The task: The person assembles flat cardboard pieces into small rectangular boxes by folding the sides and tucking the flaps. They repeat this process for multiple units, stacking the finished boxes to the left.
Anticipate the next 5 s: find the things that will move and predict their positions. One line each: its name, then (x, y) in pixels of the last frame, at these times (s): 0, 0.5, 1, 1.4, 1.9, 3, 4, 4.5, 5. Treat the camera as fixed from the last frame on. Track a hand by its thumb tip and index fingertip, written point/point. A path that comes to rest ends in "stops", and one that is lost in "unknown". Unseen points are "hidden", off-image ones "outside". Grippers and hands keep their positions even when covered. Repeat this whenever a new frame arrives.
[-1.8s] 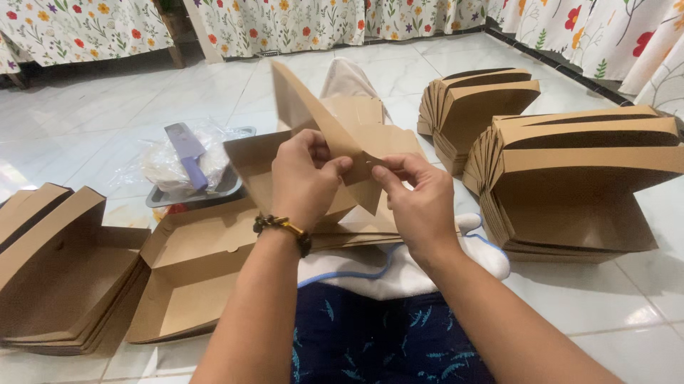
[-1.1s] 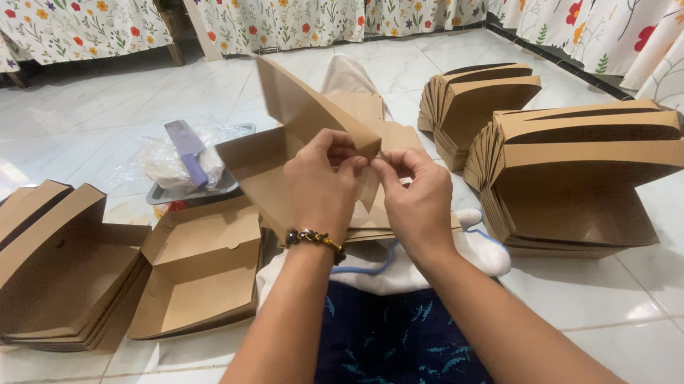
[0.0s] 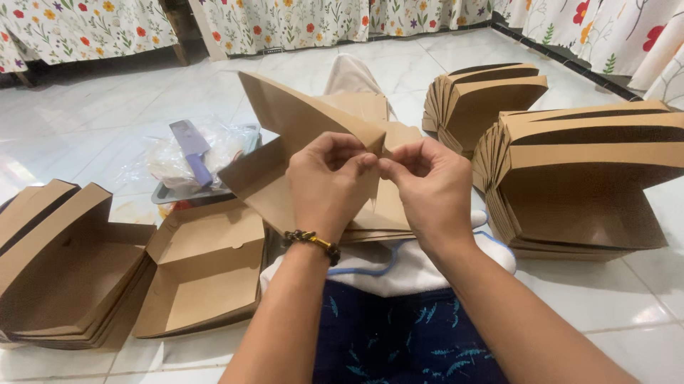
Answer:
brown cardboard clamshell box: (294, 149) (280, 153) (315, 150) (325, 161) (329, 155) (347, 131) (351, 161) (376, 153) (345, 122)
left hand: (369, 159)/(361, 151) (366, 161)/(366, 161) (355, 155)/(359, 159) (355, 156)/(362, 154) (370, 153)/(374, 154) (435, 142)/(412, 148) (379, 215)/(370, 215) (381, 193)/(383, 201) (389, 184)/(387, 186)
right hand: (382, 162)/(386, 161) (378, 171)/(383, 169) (371, 170)/(371, 152) (372, 167)/(353, 165) (367, 191)/(366, 172) (367, 201)/(378, 187) (409, 193)/(396, 196) (404, 194)/(407, 202) (406, 184)/(405, 186)

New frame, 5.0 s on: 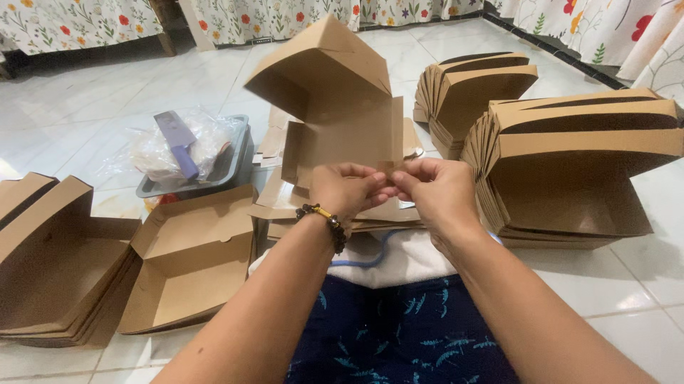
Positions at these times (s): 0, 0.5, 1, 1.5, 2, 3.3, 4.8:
brown cardboard clamshell box: (333, 112) (335, 110) (327, 111) (295, 141) (291, 116) (294, 215) (356, 221)
left hand: (379, 174)/(377, 177) (386, 170)/(385, 175) (382, 175)/(376, 176) (384, 169)/(382, 161) (378, 164)/(381, 163) (283, 161)/(263, 173) (276, 167)/(294, 160)
right hand: (396, 174)/(395, 177) (397, 169)/(399, 172) (393, 175)/(396, 172) (387, 173)/(390, 169) (377, 168)/(389, 160) (379, 145)/(372, 141) (404, 128)/(384, 147)

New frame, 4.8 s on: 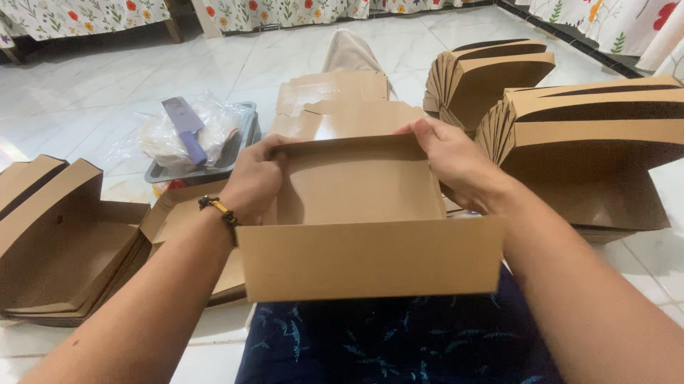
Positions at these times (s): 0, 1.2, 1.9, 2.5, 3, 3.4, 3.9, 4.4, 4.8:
brown cardboard clamshell box: (363, 213) (242, 143) (216, 172) (130, 217) (98, 232) (103, 237) (130, 217) (157, 229) (165, 238)
left hand: (283, 157)/(301, 149) (199, 138)/(264, 112) (123, 149)/(187, 125) (53, 206)/(129, 170) (16, 239)/(93, 192) (24, 257)/(83, 223) (86, 261)/(109, 261) (134, 274)/(121, 265) (226, 271)/(228, 266)
right hand: (416, 117)/(395, 137) (338, 144)/(347, 170) (313, 152)/(305, 137) (185, 120)/(210, 165) (133, 132)/(158, 167) (123, 166)/(133, 145) (216, 265)/(201, 261) (234, 290)/(230, 286) (240, 316)/(239, 294)

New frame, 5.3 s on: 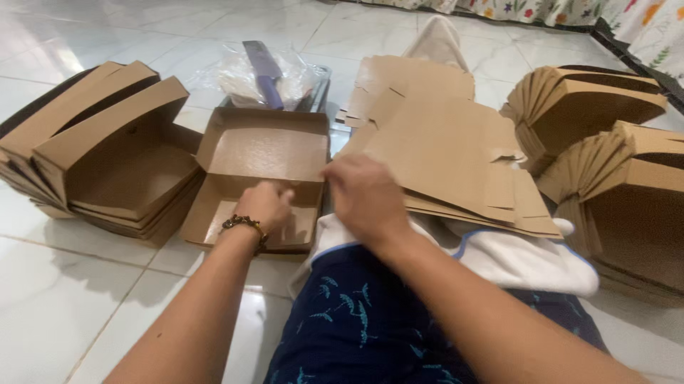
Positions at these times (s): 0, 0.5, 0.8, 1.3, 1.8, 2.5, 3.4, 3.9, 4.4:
brown cardboard clamshell box: (260, 176) (286, 179) stops
die-cut brown cardboard box blank: (433, 149) (446, 144) (444, 146) (455, 152) (453, 152) (455, 151) (455, 117) (472, 120) (457, 89)
left hand: (294, 194)/(290, 204) (355, 151)/(354, 156) (360, 145)/(351, 138) (399, 183)/(393, 161) (392, 188)/(390, 163) (387, 190)/(382, 164) (387, 139)/(391, 120) (389, 151)/(392, 141) (335, 107)/(340, 102)
right hand: (335, 181)/(327, 178) (422, 188)/(416, 182) (424, 187)/(419, 183) (405, 176)/(400, 171) (403, 176)/(396, 174) (404, 175)/(404, 179) (487, 121)/(472, 135) (638, 85)/(596, 144) (402, 203)/(398, 153)

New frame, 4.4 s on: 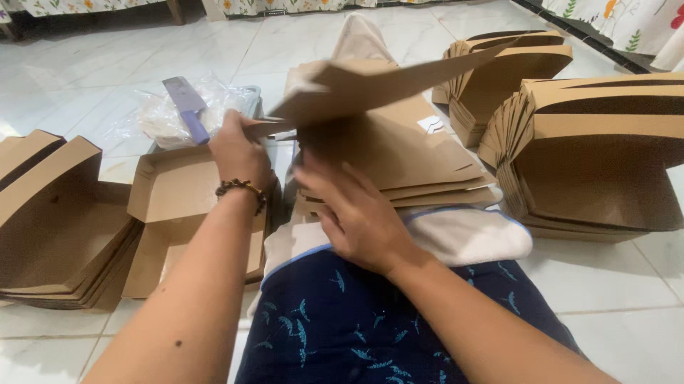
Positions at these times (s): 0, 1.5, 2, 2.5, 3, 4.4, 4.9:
die-cut brown cardboard box blank: (363, 87) (331, 104) (331, 80) (364, 88) (334, 87) (326, 70) (329, 77)
left hand: (249, 131)/(253, 126) (333, 105)/(339, 99) (339, 104)/(333, 101) (374, 115)/(375, 113) (360, 140)/(359, 139) (356, 107)/(351, 113) (374, 133)/(366, 142)
right hand: (316, 212)/(296, 167) (381, 110)/(350, 119) (352, 133)/(346, 149) (392, 126)/(392, 140) (374, 140)/(397, 151) (392, 115)/(369, 159) (410, 117)/(387, 143)

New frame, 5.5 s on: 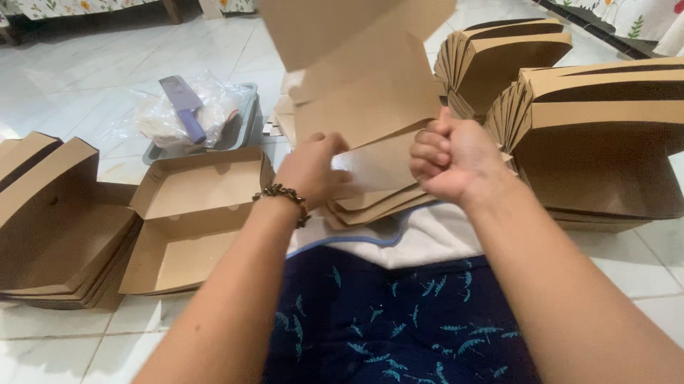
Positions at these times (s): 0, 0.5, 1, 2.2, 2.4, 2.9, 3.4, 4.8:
die-cut brown cardboard box blank: (358, 64) (354, 89) (382, 90) (321, 146) (320, 146) (315, 146) (308, 138) (343, 109)
left hand: (348, 174)/(341, 149) (322, 116)/(319, 113) (388, 79)/(381, 85) (393, 125)/(391, 120) (392, 118)/(389, 118) (379, 127)/(375, 119) (371, 136)/(365, 137) (354, 105)/(356, 104)
right hand: (438, 103)/(444, 128) (357, 177)/(375, 139) (351, 156)/(404, 88) (416, 113)/(423, 99) (407, 114)/(422, 87) (402, 118)/(416, 100) (393, 125)/(395, 85) (355, 145)/(366, 141)

